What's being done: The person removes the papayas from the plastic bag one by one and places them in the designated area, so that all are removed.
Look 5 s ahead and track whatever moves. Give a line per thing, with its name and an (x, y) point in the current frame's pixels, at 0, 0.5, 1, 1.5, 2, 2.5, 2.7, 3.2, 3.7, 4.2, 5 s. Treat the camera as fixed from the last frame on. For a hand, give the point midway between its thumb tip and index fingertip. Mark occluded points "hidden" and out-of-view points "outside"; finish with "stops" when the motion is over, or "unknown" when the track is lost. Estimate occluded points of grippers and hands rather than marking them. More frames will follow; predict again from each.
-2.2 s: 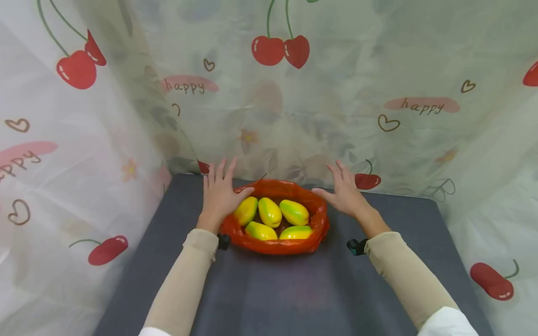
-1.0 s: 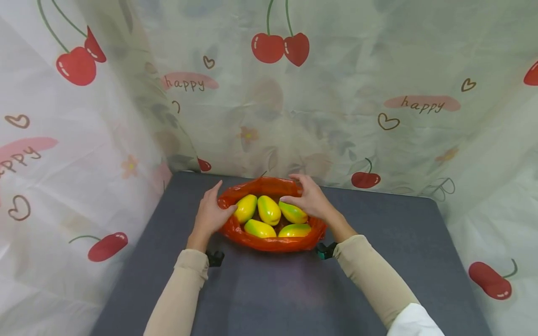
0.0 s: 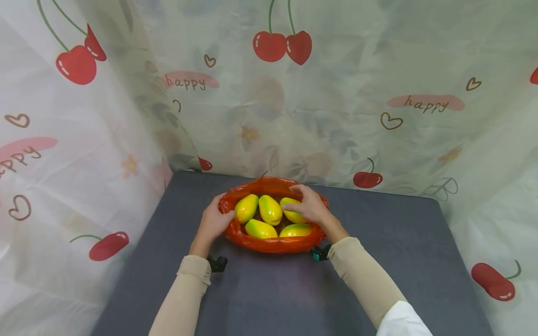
yellow-green papaya: (294, 211) (294, 210) (293, 209) (293, 208) (291, 203) (293, 199) (297, 199) (311, 197) (328, 194) (347, 197) (359, 209)
right hand: (286, 196) (289, 202) (291, 207) (291, 207) (290, 201) (291, 197) (295, 197) (309, 196) (327, 192) (346, 194) (357, 205)

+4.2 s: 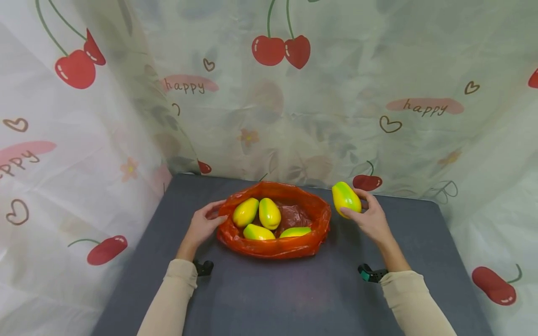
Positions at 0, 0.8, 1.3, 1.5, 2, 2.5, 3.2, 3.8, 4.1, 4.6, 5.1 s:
yellow-green papaya: (346, 200) (358, 212) (360, 217) stops
right hand: (345, 197) (356, 208) (357, 212) (358, 212) (358, 213) (363, 208) (346, 187) (320, 185) (307, 187) (293, 198) (293, 211)

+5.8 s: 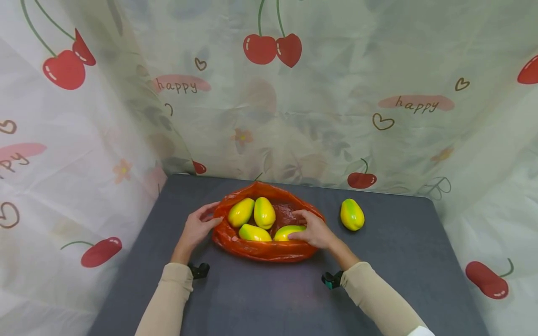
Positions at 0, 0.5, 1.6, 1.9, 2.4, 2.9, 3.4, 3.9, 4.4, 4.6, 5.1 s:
yellow-green papaya: (291, 234) (290, 235) (288, 225) (286, 220) (290, 210) (303, 202) (323, 195) (346, 194) (368, 197) (372, 200) (376, 207)
right hand: (290, 222) (288, 228) (285, 218) (283, 214) (289, 203) (301, 195) (320, 190) (344, 189) (367, 191) (372, 193) (376, 201)

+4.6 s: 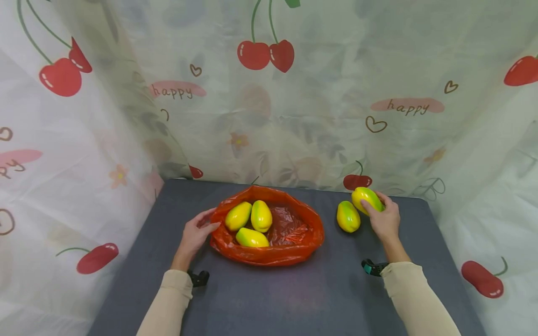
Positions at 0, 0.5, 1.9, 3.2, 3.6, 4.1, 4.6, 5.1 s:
yellow-green papaya: (367, 202) (371, 208) (371, 216) stops
right hand: (367, 194) (372, 203) (371, 206) (320, 192) (302, 191) (284, 194) (271, 194) (260, 201)

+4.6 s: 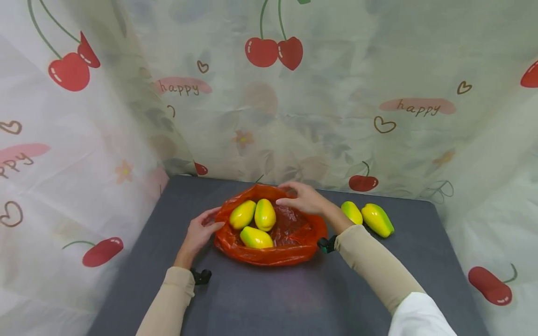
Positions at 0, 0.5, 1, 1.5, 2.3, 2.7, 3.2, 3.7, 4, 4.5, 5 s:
yellow-green papaya: (265, 215) (265, 215) (265, 215) (265, 215) (265, 215) (267, 211) (273, 204) (287, 199) (300, 196) (326, 198) (351, 210)
right hand: (276, 193) (265, 199) (257, 201) (257, 205) (260, 208) (261, 204) (268, 197) (283, 191) (296, 188) (322, 190) (348, 199)

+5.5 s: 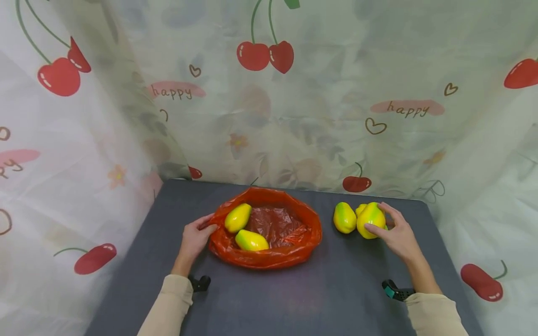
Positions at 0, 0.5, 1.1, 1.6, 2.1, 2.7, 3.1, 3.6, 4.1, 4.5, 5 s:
yellow-green papaya: (371, 220) (397, 226) (403, 234) (399, 238) stops
right hand: (369, 211) (395, 217) (401, 225) (397, 228) (396, 226) (401, 221) (394, 215) (370, 210) (339, 211) unknown

